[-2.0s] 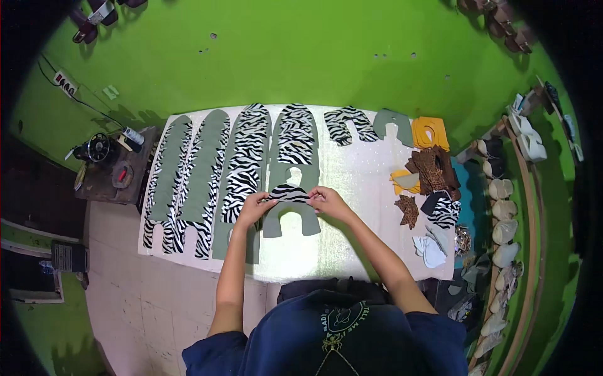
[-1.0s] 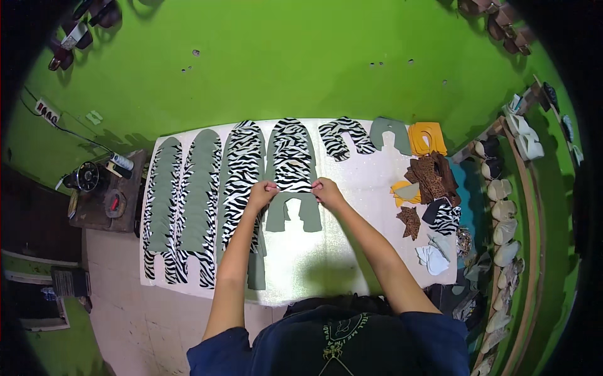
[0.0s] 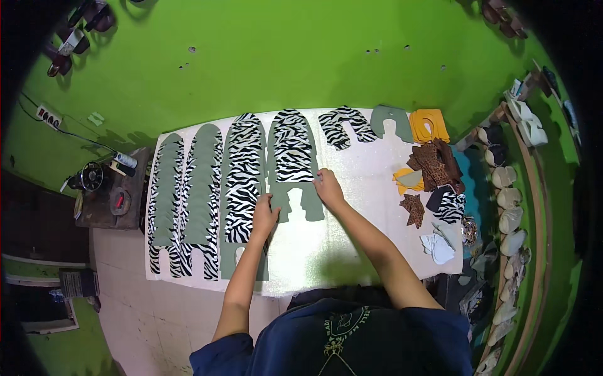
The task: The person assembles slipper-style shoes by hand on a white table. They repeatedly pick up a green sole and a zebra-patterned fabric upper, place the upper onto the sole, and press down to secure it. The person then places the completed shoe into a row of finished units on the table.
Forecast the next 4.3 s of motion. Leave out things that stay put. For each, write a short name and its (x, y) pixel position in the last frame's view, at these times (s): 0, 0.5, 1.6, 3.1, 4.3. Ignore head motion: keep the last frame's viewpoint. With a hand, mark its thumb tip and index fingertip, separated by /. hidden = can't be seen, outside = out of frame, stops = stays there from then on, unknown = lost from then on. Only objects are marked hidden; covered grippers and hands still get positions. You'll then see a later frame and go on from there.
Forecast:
green U-shaped shoe piece: (390, 116) (390, 116) (395, 116) (403, 149) (378, 226)
left hand: (280, 208)/(270, 195) (315, 195)/(310, 187) (370, 139)/(371, 135) (374, 168)/(379, 162) (365, 240)/(370, 222)
right hand: (314, 181)/(319, 174) (338, 192)/(339, 190) (400, 152)/(399, 150) (407, 164)/(407, 162) (366, 239)/(374, 222)

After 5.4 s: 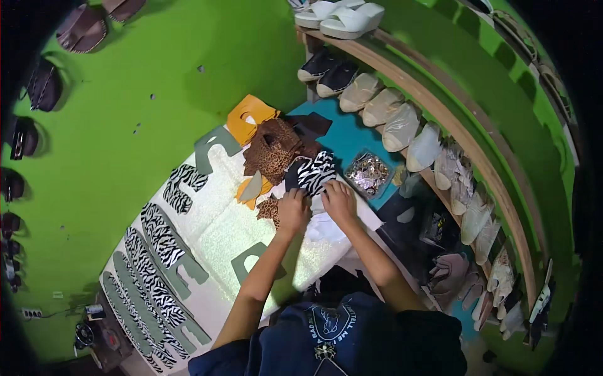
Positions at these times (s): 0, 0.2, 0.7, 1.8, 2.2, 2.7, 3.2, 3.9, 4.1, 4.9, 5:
left hand: (306, 204)/(304, 193) (307, 194)/(302, 184) (303, 193)/(299, 183) (305, 187)/(299, 184) (316, 190)/(314, 186) (324, 205)/(319, 196) (323, 205)/(318, 184) (323, 205)/(317, 185) (323, 205)/(317, 185) (303, 192)/(302, 183) (296, 196)/(295, 187)
right hand: (324, 194)/(325, 183) (315, 192)/(321, 181) (304, 200)/(314, 188) (315, 187)/(319, 187) (322, 180)/(324, 181) (323, 178)/(325, 179) (322, 174)/(325, 175) (330, 170)/(334, 176) (332, 170)/(334, 175) (346, 184)/(342, 179) (339, 193)/(332, 190)

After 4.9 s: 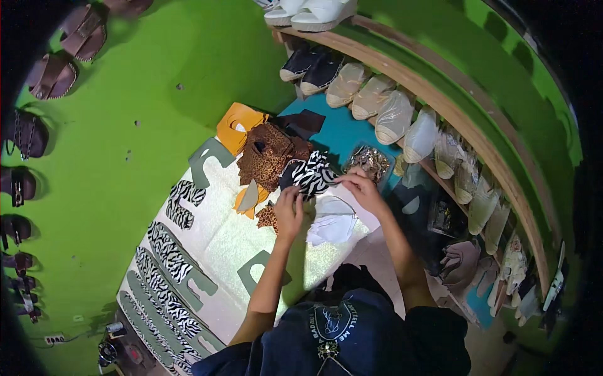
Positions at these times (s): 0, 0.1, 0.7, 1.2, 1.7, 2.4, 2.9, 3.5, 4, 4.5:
zebra-patterned toe piece: (316, 180) (313, 188) (267, 257) (242, 256) (250, 254) stops
left hand: (300, 197)/(298, 188) (293, 203)/(291, 193) (259, 261)/(258, 256) (240, 260)/(241, 257) (247, 260)/(246, 261) stops
right hand: (343, 185)/(337, 181) (336, 196)/(328, 193) (282, 244)/(274, 242) (257, 242)/(254, 237) (261, 242)/(259, 239) stops

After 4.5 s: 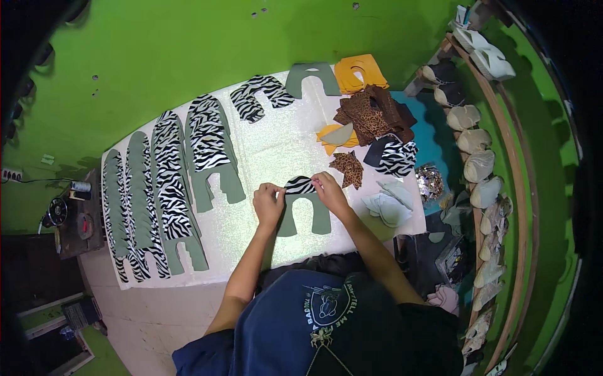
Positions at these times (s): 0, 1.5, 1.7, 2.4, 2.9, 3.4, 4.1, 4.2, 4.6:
left hand: (284, 191)/(280, 191) (306, 205)/(300, 184) (295, 207)/(288, 187) (294, 210)/(288, 189) (290, 209)/(287, 188) unknown
right hand: (314, 183)/(314, 179) (313, 186)/(312, 179) (313, 185)/(312, 180) (281, 204)/(282, 181) (296, 197)/(303, 176) unknown

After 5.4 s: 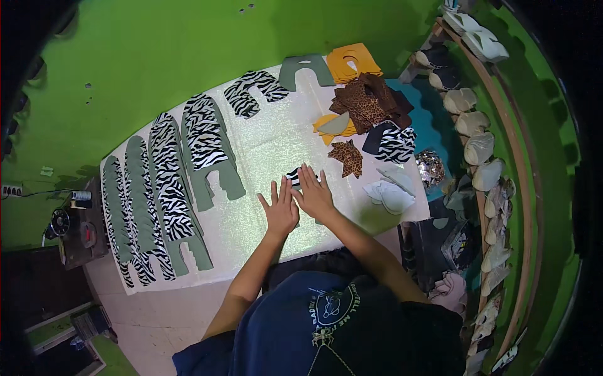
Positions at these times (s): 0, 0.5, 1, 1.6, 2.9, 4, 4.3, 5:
left hand: (292, 201)/(287, 180) (292, 201)/(288, 180) (292, 202)/(288, 180) (300, 199)/(293, 180) (301, 222)/(289, 200) (286, 184)/(279, 178) (286, 183)/(280, 178) (285, 187)/(281, 186)
right hand: (292, 191)/(302, 169) (308, 196)/(319, 175) (310, 196)/(320, 174) (308, 208)/(314, 184) (304, 224)/(308, 198) (316, 183)/(322, 174) (316, 182)/(321, 175) (321, 183)/(323, 180)

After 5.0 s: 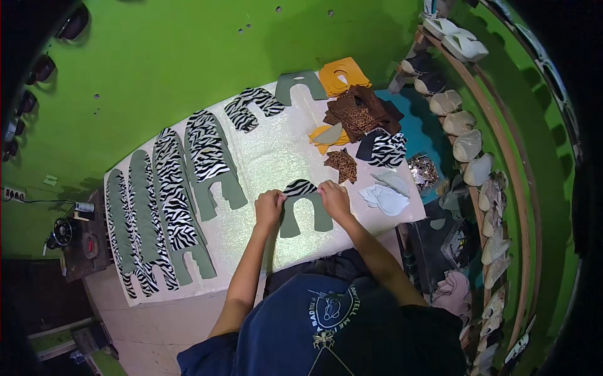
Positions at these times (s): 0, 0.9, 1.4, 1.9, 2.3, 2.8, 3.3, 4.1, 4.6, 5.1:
green U-shaped shoe piece: (302, 196) (305, 199) (302, 200) (279, 205) (248, 215) (228, 211) (224, 196) (223, 184) stops
zebra-patterned toe piece: (301, 188) (303, 192) (300, 194) (275, 196) (241, 205) (223, 201) (221, 186) (221, 175) stops
left hand: (285, 196)/(281, 196) (294, 200)/(285, 191) (292, 204)/(283, 203) (261, 206)/(262, 204) (230, 216)/(230, 215) (212, 209)/(212, 210) (209, 194)/(209, 194) (210, 181)/(208, 181) stops
right hand: (319, 191)/(320, 189) (315, 197)/(320, 194) (314, 198)/(316, 195) (293, 200)/(294, 199) (258, 208)/(260, 209) (240, 204)/(244, 206) (236, 190)/(241, 188) (238, 178)/(236, 170) (237, 178)/(232, 167) (236, 177)/(227, 170)

